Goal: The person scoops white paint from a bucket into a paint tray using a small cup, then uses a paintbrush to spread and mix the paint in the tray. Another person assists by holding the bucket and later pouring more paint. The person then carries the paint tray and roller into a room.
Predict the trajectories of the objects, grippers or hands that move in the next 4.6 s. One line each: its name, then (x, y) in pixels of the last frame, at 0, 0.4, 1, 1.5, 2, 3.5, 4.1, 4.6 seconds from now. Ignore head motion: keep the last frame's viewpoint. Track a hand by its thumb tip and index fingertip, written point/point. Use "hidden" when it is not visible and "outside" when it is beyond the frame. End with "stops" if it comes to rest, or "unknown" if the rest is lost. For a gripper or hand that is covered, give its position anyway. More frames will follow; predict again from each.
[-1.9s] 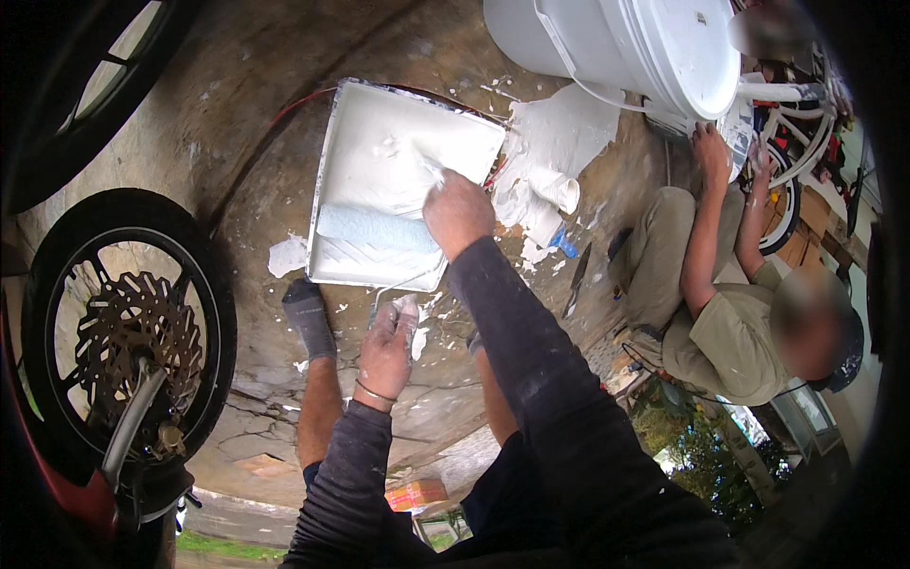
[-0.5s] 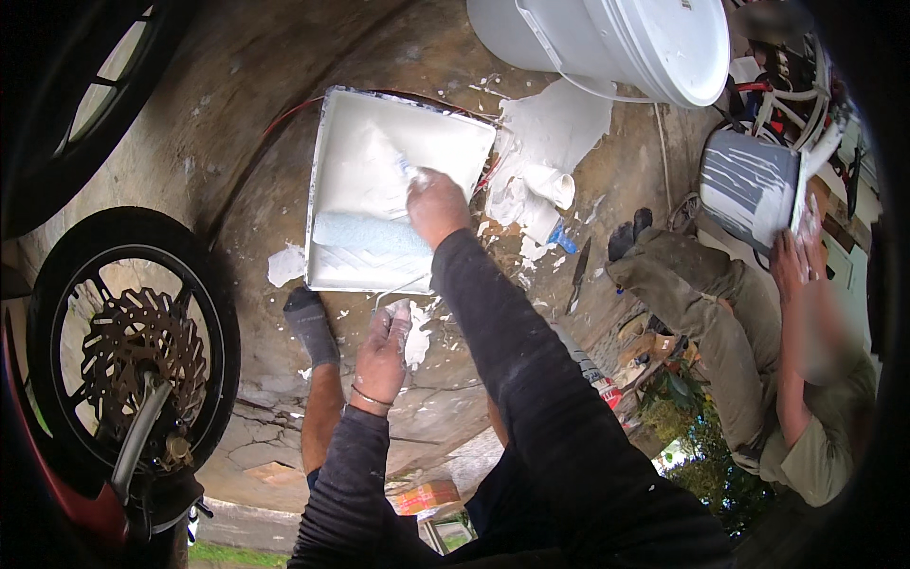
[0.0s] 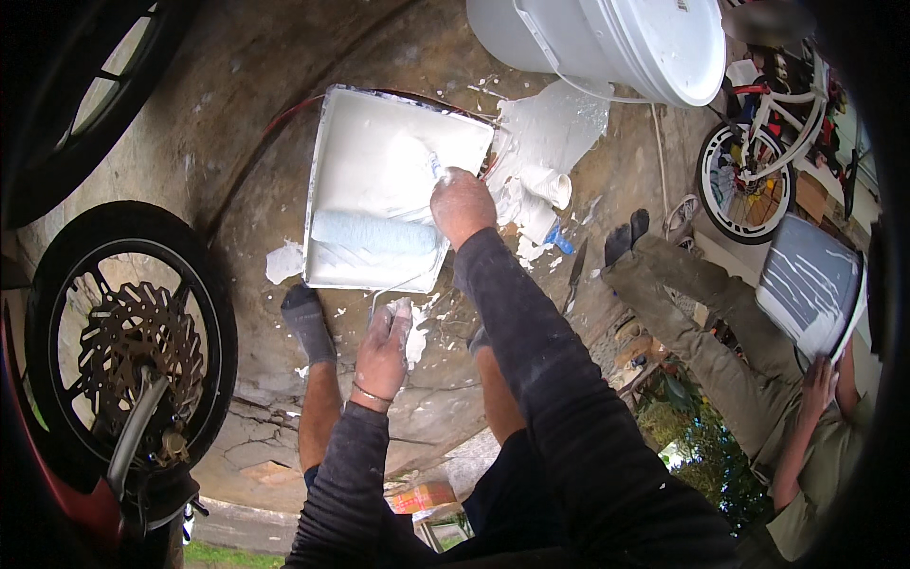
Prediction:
paint-covered paintbrush with blue handle: (437, 168) (455, 171) (438, 186) (383, 143) (378, 161) (395, 202) (368, 191) (370, 201)
left hand: (400, 343)/(411, 300) (403, 335)/(406, 301) (400, 316)/(403, 304) (399, 319)/(398, 308) (396, 324)/(397, 307) (388, 341)/(393, 311) (395, 332)/(390, 317) (338, 307)/(334, 302)
right hand: (452, 193)/(455, 191) (457, 187)/(458, 182) (437, 205)/(443, 196) (396, 151)/(396, 160) (405, 168)/(404, 158) (414, 217)/(416, 210) (388, 199)/(386, 194) (392, 211)/(393, 203)

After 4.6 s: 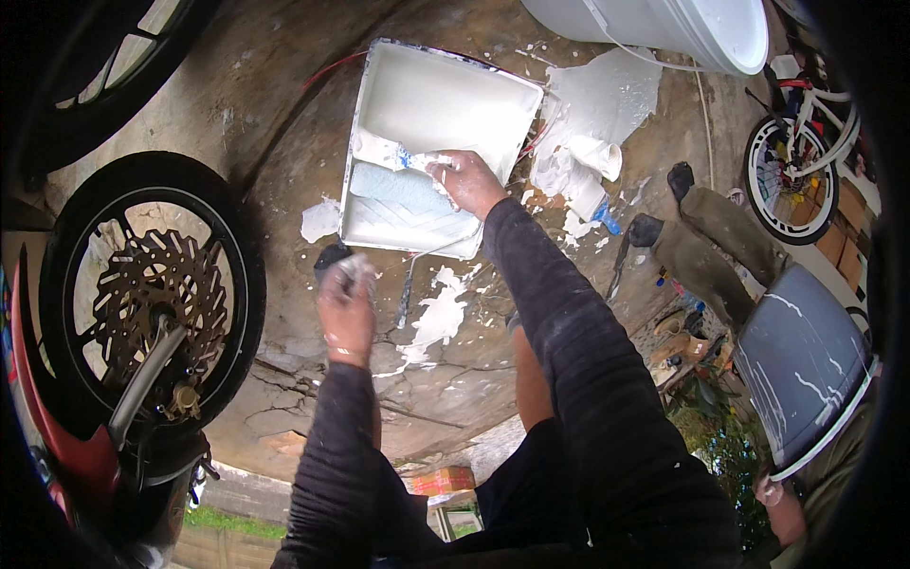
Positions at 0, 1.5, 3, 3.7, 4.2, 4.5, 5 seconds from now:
paint-covered paintbrush with blue handle: (402, 158) (390, 225) (445, 236) (396, 147) (376, 153) (368, 158) (469, 176)
left hand: (364, 266)/(360, 262) (342, 209)/(320, 197) (464, 372)/(444, 362) (451, 335)/(430, 322) (456, 342)/(435, 333) (457, 343)/(440, 332) (466, 341)/(447, 332)
right hand: (425, 168)/(427, 162) (428, 235)/(426, 220) (460, 251)/(456, 242) (408, 166)/(416, 161) (397, 161)/(401, 156) (394, 159)/(397, 155) (477, 186)/(483, 174)

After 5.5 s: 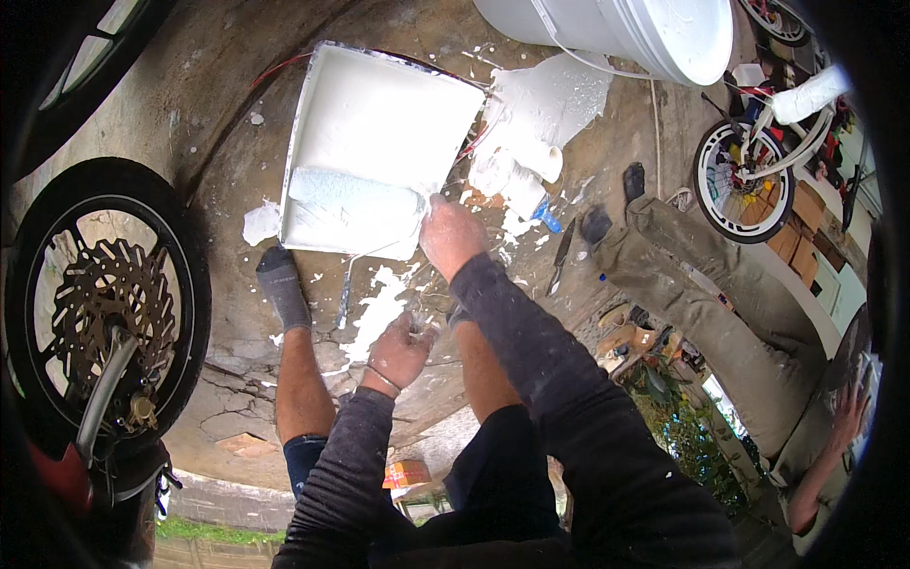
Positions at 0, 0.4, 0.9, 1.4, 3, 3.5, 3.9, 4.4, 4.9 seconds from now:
paint-covered paintbrush with blue handle: (425, 208) (452, 134) (368, 77) (398, 95) (436, 187) (460, 189) (476, 187) (458, 192) (486, 210)
left hand: (433, 331)/(413, 329) (432, 329)/(413, 322) (431, 329)/(410, 323) (429, 330)/(412, 325) (416, 333)/(404, 328) (356, 336)/(354, 333) (313, 353)/(308, 342) (310, 367)/(305, 353) (299, 373)/(294, 357)
right hand: (433, 214)/(440, 198) (445, 147)/(452, 139) (370, 93)/(372, 82) (412, 109)/(407, 107) (433, 202)/(438, 195) (463, 205)/(469, 197) (476, 215)/(479, 196) (465, 214)/(462, 198) (488, 239)/(487, 215)

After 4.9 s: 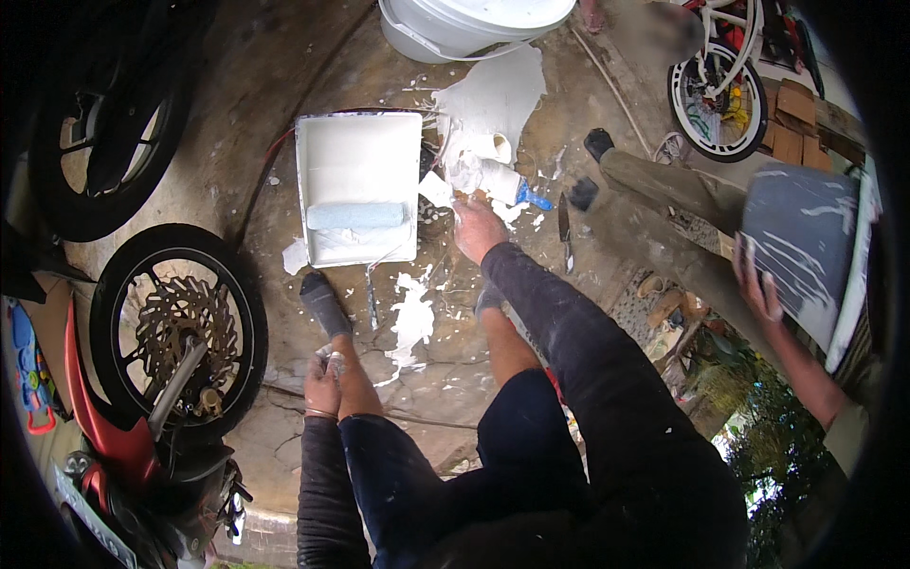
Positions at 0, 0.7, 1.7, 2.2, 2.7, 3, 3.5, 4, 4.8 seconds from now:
paint-covered paintbrush with blue handle: (451, 202) (421, 341) (529, 481) (576, 504) (567, 512) (557, 517) (565, 508) stops
left hand: (335, 357)/(332, 347) (307, 397)/(300, 380) (280, 477)/(267, 468) (328, 497)/(316, 491) (312, 503)/(307, 497) (312, 502)/(307, 499) (315, 495)/(311, 490) stops
right hand: (459, 223)/(454, 205) (434, 360)/(432, 343) (540, 496)/(534, 482) (581, 514)/(579, 503) (572, 523)/(570, 511) (563, 528)/(559, 514) (569, 516)/(564, 505) stops

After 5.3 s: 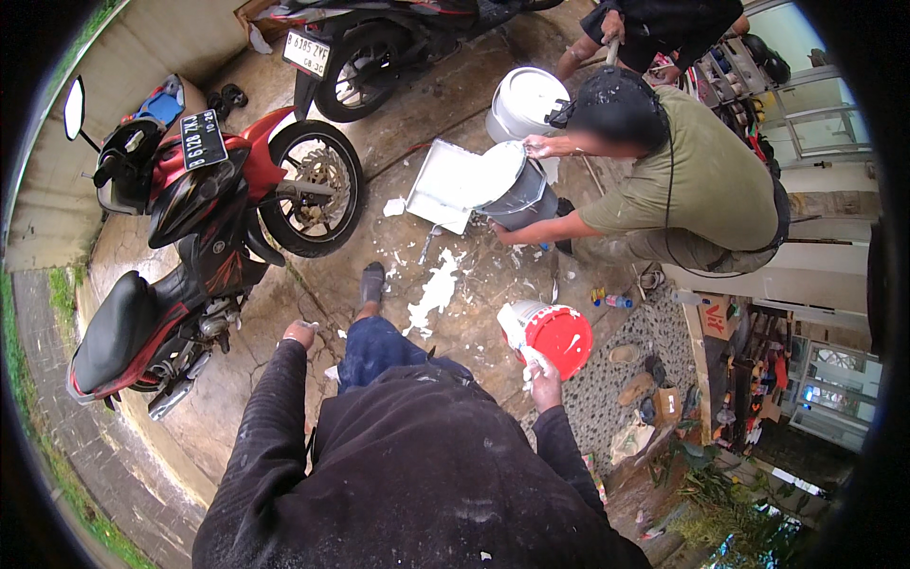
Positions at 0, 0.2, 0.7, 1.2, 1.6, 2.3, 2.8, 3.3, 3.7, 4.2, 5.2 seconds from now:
paint-covered paintbrush with blue handle: (525, 349) (523, 346) (518, 343) (520, 343) (494, 318) (441, 205) (447, 184) (474, 147) (497, 141) (495, 155) (489, 181)
left hand: (317, 324)/(311, 332) (319, 327)/(312, 333) (317, 327)/(309, 333) (322, 323)/(314, 329) (330, 325)/(321, 329) (281, 327)/(277, 330) (291, 314)/(288, 316) (293, 316)/(291, 318) (308, 323)/(307, 325) (304, 347)/(305, 347) (310, 346)/(310, 346)
right hand: (530, 362)/(527, 354) (530, 364)/(525, 355) (525, 359)/(521, 350) (527, 358)/(523, 349) (500, 328)/(495, 321) (435, 203)/(434, 199) (437, 184)/(439, 184) (466, 151)/(471, 151) (502, 144)/(507, 138) (472, 138)/(476, 139) (494, 173)/(500, 173)

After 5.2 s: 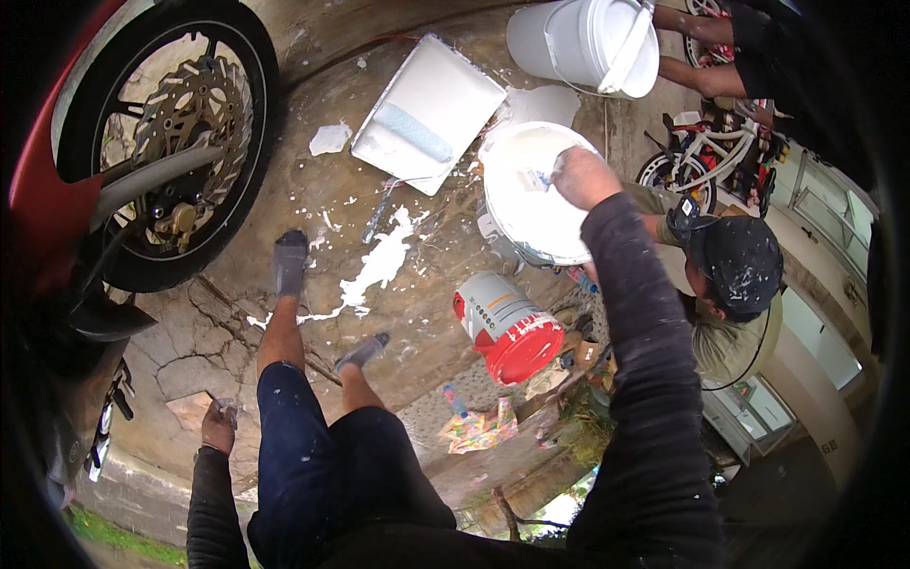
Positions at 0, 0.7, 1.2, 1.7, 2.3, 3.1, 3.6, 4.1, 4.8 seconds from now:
paint-covered paintbrush with blue handle: (540, 181) (506, 231) (429, 243) (388, 265) (453, 191) (399, 267) (393, 273) (411, 282) (444, 322)
small scrap of dried white paint: hidden hidden hidden hidden hidden hidden (380, 145) (384, 144) (412, 161)
left hand: (232, 407)/(231, 403) (229, 406)/(228, 404) (235, 371)/(232, 369) (286, 265)/(271, 262) (302, 133)/(311, 117) (384, 151)/(379, 140) (388, 150)/(374, 143) (389, 153)/(373, 149) (419, 171)/(403, 171)
right hand: (559, 176)/(563, 173) (527, 237)/(535, 232) (443, 270)/(436, 265) (386, 286)/(383, 277) (445, 190)/(443, 196) (393, 272)/(392, 275) (389, 278)/(387, 281) (405, 288)/(401, 288) (438, 327)/(433, 330)

